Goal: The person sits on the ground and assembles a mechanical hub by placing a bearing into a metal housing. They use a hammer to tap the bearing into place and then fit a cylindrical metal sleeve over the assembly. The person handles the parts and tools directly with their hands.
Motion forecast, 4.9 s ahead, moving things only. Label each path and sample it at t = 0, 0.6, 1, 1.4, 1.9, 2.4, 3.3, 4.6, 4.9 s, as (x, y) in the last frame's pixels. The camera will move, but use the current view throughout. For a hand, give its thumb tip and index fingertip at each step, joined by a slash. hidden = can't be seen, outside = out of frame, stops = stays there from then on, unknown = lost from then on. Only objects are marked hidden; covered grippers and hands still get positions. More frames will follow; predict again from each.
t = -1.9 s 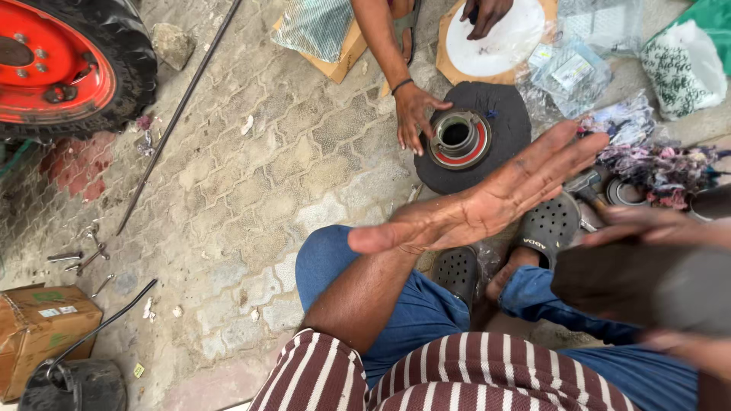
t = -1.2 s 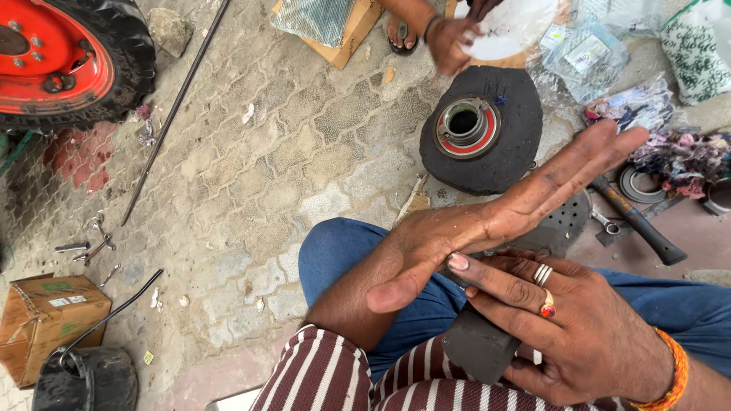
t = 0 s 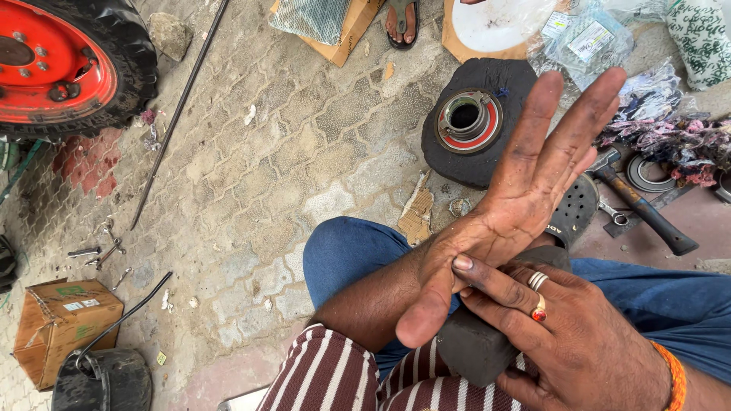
dark wooden block: (493, 325) (518, 322) (574, 188) (590, 168) (579, 153) (429, 70) (458, 103) (468, 104) (467, 109)
hammer: (640, 205) (640, 205) (640, 205) (640, 205) (640, 205) (640, 205) (610, 194) (218, 249) (187, 262)
left hand: (408, 303)/(532, 107) (456, 200)/(540, 21) (533, 165)/(525, 168) (555, 217)/(534, 177) (531, 174)/(522, 180) (416, 126)/(455, 137) (469, 146)/(431, 146) (489, 146)/(448, 145) (487, 147)/(449, 142)
right hand: (512, 381)/(472, 296) (528, 359)/(505, 280) (632, 152)/(611, 141) (678, 135)/(633, 133) (671, 130)/(644, 133) (594, 164)/(607, 163) (599, 214)/(651, 199) (512, 143)/(519, 157) (508, 150)/(518, 159)

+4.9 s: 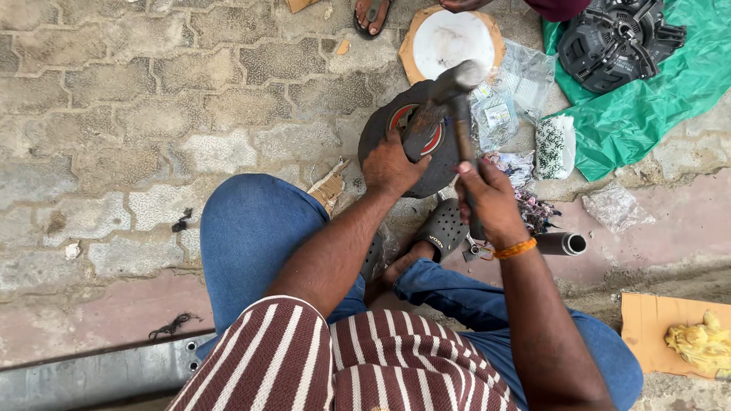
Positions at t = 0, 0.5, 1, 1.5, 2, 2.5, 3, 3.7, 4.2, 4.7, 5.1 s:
dark wooden block: (424, 120) (429, 120) (427, 126) (441, 98) (503, 144) (473, 116) (441, 98) (448, 101) (450, 101) (449, 102) (437, 107)
hammer: (463, 128) (463, 63) (430, 85) (464, 61) (576, 126) (540, 82) (464, 57) (497, 103) (488, 115) (481, 126) (475, 134)
metal hub with red bearing: (413, 128) (413, 128) (413, 128) (432, 119) (438, 108) (429, 120) stops
left hand: (428, 159)/(395, 141) (439, 167)/(380, 123) (431, 164)/(415, 105) (442, 154)/(421, 88) (455, 133)/(429, 84) (410, 137)/(432, 45) (416, 121)/(412, 79) (415, 125)/(403, 96) (414, 125)/(405, 91) (413, 126)/(401, 99) (400, 131)/(401, 103)
right hand: (460, 168)/(460, 177) (457, 134)/(461, 100) (452, 131)/(451, 98) (464, 119)/(482, 96) (522, 168)/(542, 157) (490, 139)/(513, 119) (462, 118)/(475, 82) (488, 137)/(486, 149) (506, 122)/(490, 146) (693, 116)/(631, 141) (474, 154)/(473, 176)

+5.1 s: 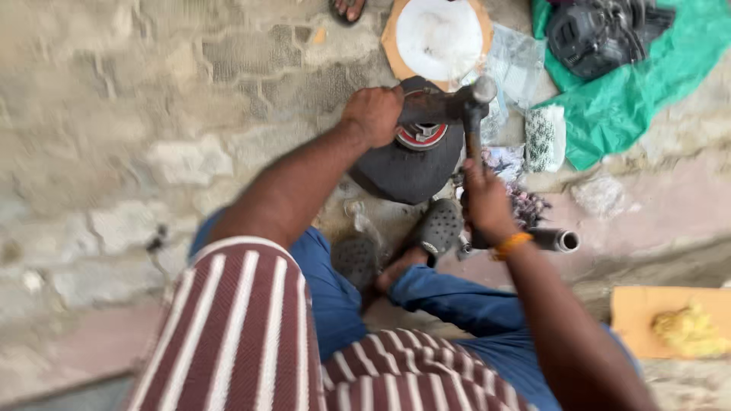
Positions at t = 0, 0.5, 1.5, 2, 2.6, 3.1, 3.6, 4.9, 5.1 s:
dark wooden block: (428, 107) (437, 105) (435, 109) (433, 107) (432, 104) (422, 103) (440, 133) (460, 197) (466, 191)
hammer: (473, 143) (510, 148) (646, 167) (728, 83) (516, 140) (467, 140) (501, 232) (487, 246) (487, 246)
multicolored cotton waste rag: (523, 205) (523, 205) (523, 205) (523, 205) (523, 205) (523, 205) (523, 205) (592, 147) (589, 146)
left hand: (389, 134)/(389, 103) (397, 131)/(386, 101) (387, 135)/(382, 108) (385, 129)/(384, 102) (381, 128)/(382, 106) (381, 131)/(380, 105) (423, 167)/(395, 158) (495, 228)/(464, 243) (483, 219)/(450, 210)
right hand: (471, 161)/(469, 184) outside/(703, 191) (684, 190)/(603, 181) (687, 148)/(618, 172) (516, 165)/(497, 194) (502, 148)/(482, 166) (480, 238)/(482, 246) (579, 172)/(587, 165) (564, 158)/(575, 143)

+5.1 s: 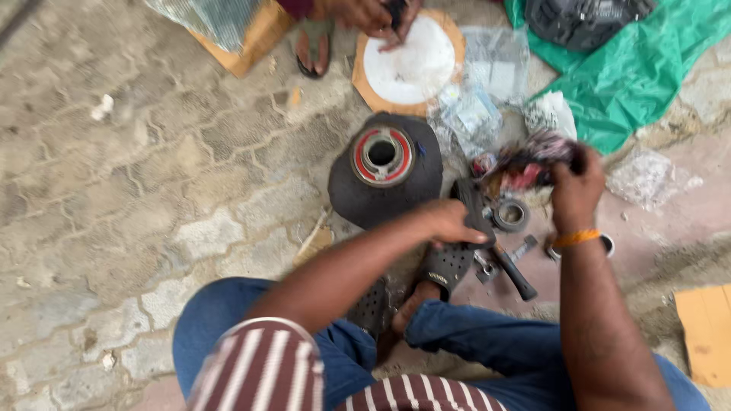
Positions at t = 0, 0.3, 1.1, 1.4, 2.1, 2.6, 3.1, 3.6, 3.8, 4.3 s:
multicolored cotton waste rag: (535, 160) (477, 201) (430, 221) (436, 214) (453, 180) stops
left hand: (485, 240)/(451, 235) (360, 195)/(338, 184) (354, 228)/(332, 210) (351, 227)/(329, 209) (353, 214)/(333, 199) (349, 213)/(330, 199) stops
right hand: (559, 158)/(566, 138) (486, 187)/(482, 175) (431, 224)/(431, 210) (439, 218)/(441, 203) (363, 187)/(379, 151) (357, 189)/(374, 152) (357, 192)/(373, 159) (356, 185)/(376, 155) (353, 181)/(379, 157) (352, 184)/(376, 149)

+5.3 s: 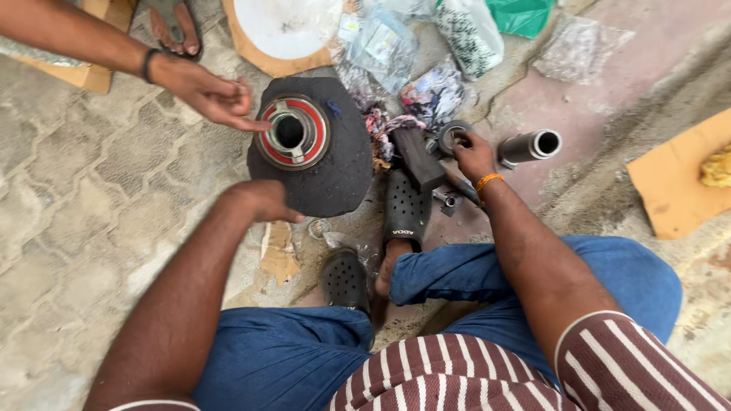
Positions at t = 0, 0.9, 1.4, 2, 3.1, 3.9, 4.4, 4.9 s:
multicolored cotton waste rag: (383, 131) (427, 121) (446, 205) (404, 188) (428, 203) (432, 204) (438, 218) (430, 211)
left hand: (300, 224)/(271, 215) (426, 298)/(383, 201) (454, 288)/(389, 153) (393, 156)/(338, 108) (461, 244)/(387, 169) (462, 261)/(413, 199) (464, 260)/(397, 180) (459, 244)/(376, 150)
right hand: (449, 138)/(447, 119) (448, 111)/(432, 59) (474, 192)/(466, 140) (393, 227)/(395, 206) (423, 252)/(445, 200) (434, 252)/(442, 216) (430, 259)/(456, 219) (443, 257)/(453, 194)

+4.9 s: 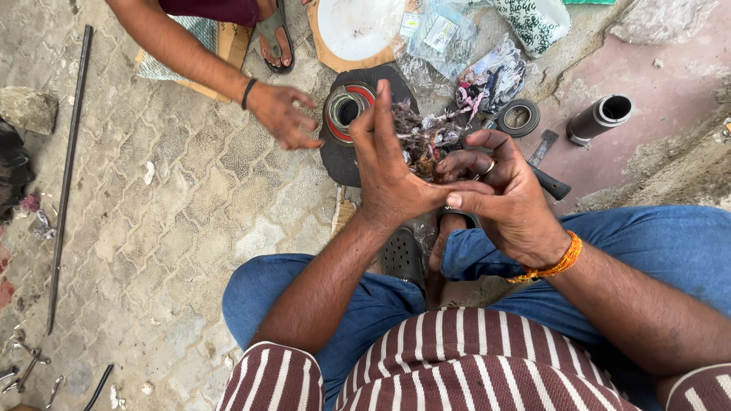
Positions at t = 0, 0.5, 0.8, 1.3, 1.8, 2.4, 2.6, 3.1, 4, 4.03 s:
multicolored cotton waste rag: (425, 139) (434, 153) (449, 154) (469, 177) (473, 146) (460, 126) (399, 57) (386, 79) (405, 145) (410, 155)
left hand: (477, 190)/(383, 94) (465, 273)/(402, 123) (462, 280)/(412, 123) (494, 245)/(459, 109) (449, 140)/(420, 116) (391, 134)/(373, 141) (380, 141)/(328, 134) (388, 142)/(337, 133) (340, 111)/(339, 110) (340, 111)/(339, 111)
right hand: (456, 197)/(469, 141) (455, 174)/(448, 143) (456, 174)/(454, 154) (455, 202)/(459, 200) (471, 163)/(481, 156) (454, 125)/(460, 104) (384, 75)/(379, 45) (394, 97)/(365, 91) (399, 171)/(389, 166) (401, 177)/(387, 170)

